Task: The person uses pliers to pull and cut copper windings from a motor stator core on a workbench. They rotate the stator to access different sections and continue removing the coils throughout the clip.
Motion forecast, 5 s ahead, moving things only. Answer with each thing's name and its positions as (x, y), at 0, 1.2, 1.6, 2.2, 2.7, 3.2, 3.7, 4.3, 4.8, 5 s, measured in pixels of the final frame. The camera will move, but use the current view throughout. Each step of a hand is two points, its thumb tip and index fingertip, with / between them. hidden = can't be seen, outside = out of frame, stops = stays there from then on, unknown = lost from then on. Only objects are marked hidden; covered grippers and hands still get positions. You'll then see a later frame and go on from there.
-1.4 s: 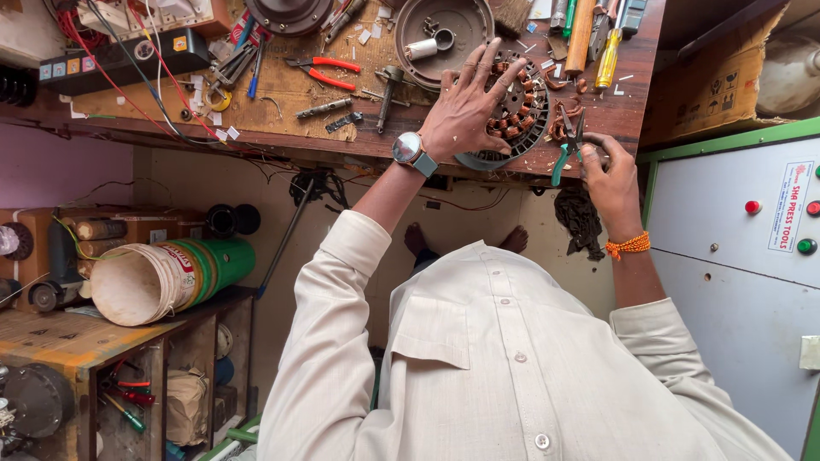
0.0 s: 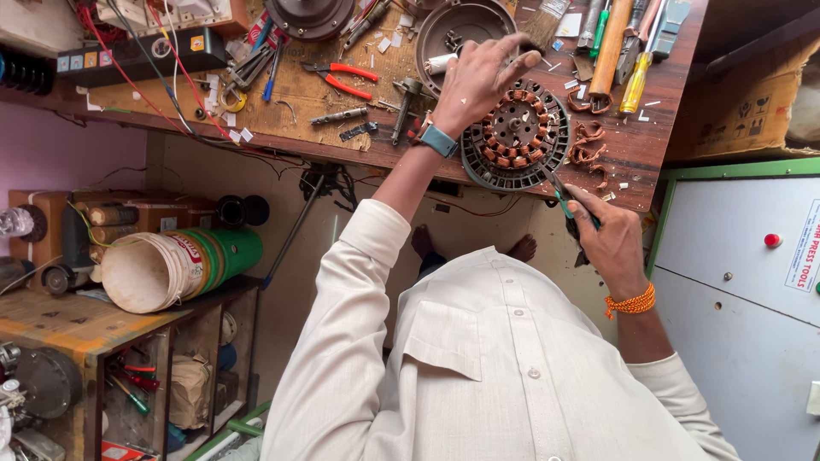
round motor stator with copper windings: (515, 132) (534, 136) (539, 132) (534, 136) (530, 140) (521, 131) stops
green-handled pliers: (565, 201) (577, 190) (585, 181) (589, 186) (569, 199) (562, 194) (562, 182) (592, 165) (573, 177) (573, 183)
left hand: (536, 67)/(528, 35) (546, 71)/(544, 69) (547, 65)/(548, 63) unknown
right hand: (572, 204)/(575, 183) (582, 194)/(585, 177) (595, 193)/(596, 176) (575, 196)/(577, 206) (557, 212)/(572, 216) (562, 207)/(549, 197) (562, 193)/(561, 172) (594, 168)/(607, 158) (579, 188)/(583, 165) (574, 193)/(576, 170)

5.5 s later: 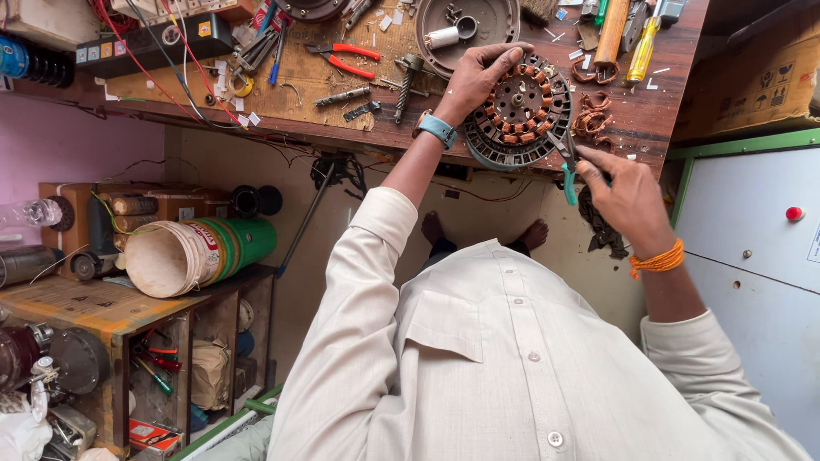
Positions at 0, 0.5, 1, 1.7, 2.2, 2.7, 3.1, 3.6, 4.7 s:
green-handled pliers: (570, 160) (554, 167) (555, 165) (567, 163) (607, 146) (573, 149) (562, 160) (562, 174) (598, 163)
left hand: (521, 52)/(531, 46) (526, 54)/(530, 47) (539, 85)/(533, 48) (539, 71)/(532, 42) (529, 59)/(515, 34) (523, 43)/(524, 31) (529, 70)/(528, 43) (537, 76)/(534, 46) (527, 60)/(515, 37)
right hand: (579, 166)/(579, 146) (557, 174)/(560, 152) (545, 188)/(535, 181) (559, 173)/(562, 168) (611, 147)/(628, 141) (583, 163)/(590, 138) (555, 170)/(563, 145) (544, 179)/(563, 145) (582, 165)/(598, 176)

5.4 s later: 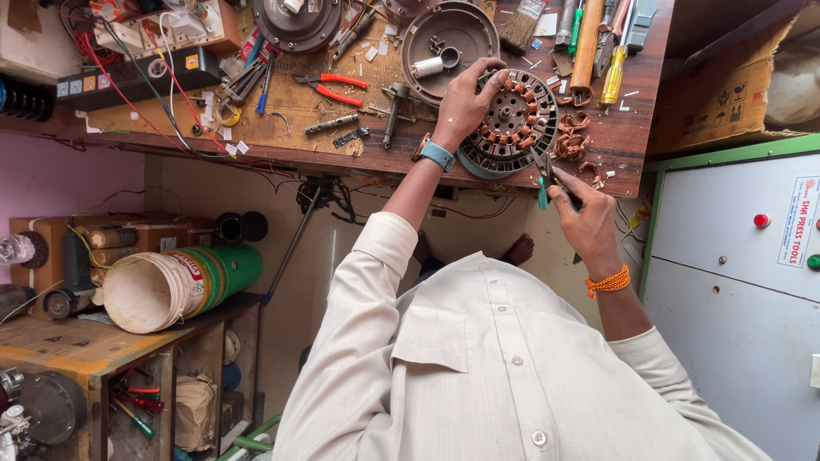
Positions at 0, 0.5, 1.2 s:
left hand: (507, 75)/(504, 64) (513, 92)/(510, 63) (512, 90)/(505, 63)
right hand: (549, 187)/(556, 163) (527, 187)/(547, 159) (531, 186)/(533, 172)

